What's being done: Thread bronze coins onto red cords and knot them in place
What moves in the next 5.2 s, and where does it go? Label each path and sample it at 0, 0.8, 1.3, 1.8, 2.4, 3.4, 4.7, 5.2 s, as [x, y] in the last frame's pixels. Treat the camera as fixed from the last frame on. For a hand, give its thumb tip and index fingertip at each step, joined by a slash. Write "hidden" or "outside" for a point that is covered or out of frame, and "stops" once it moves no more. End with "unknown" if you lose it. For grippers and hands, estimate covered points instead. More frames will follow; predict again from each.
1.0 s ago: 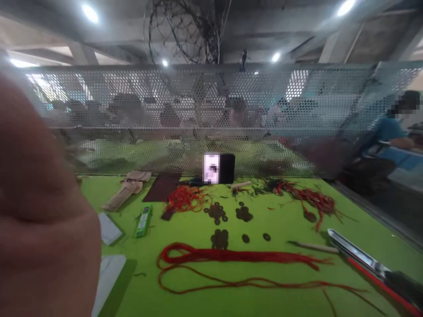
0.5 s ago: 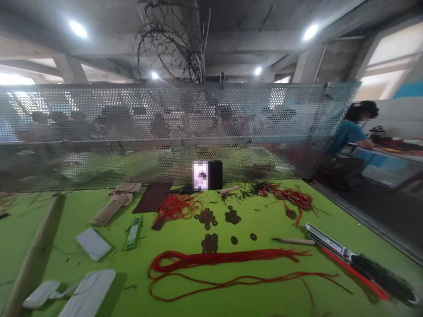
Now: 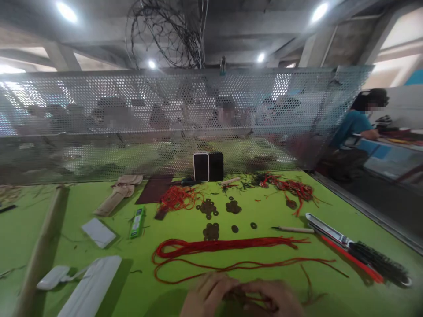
bronze coins strung on red cord: [239, 298] [238, 290] [228, 300] [232, 301] [221, 284] [232, 272] hidden hidden
left hand: outside/[238, 280] [232, 306]/[231, 280] [229, 302]/[228, 283] unknown
right hand: [242, 304]/[235, 294] [245, 298]/[239, 282] [237, 312]/[231, 298] [236, 307]/[230, 295] [230, 298]/[224, 283] [242, 280]/[238, 266] unknown

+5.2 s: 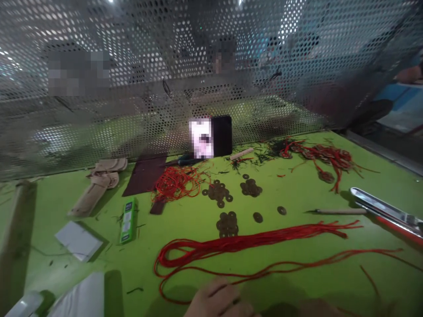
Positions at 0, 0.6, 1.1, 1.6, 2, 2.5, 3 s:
bronze coins strung on red cord: hidden [255, 289] [260, 287] [266, 295] [267, 305] stops

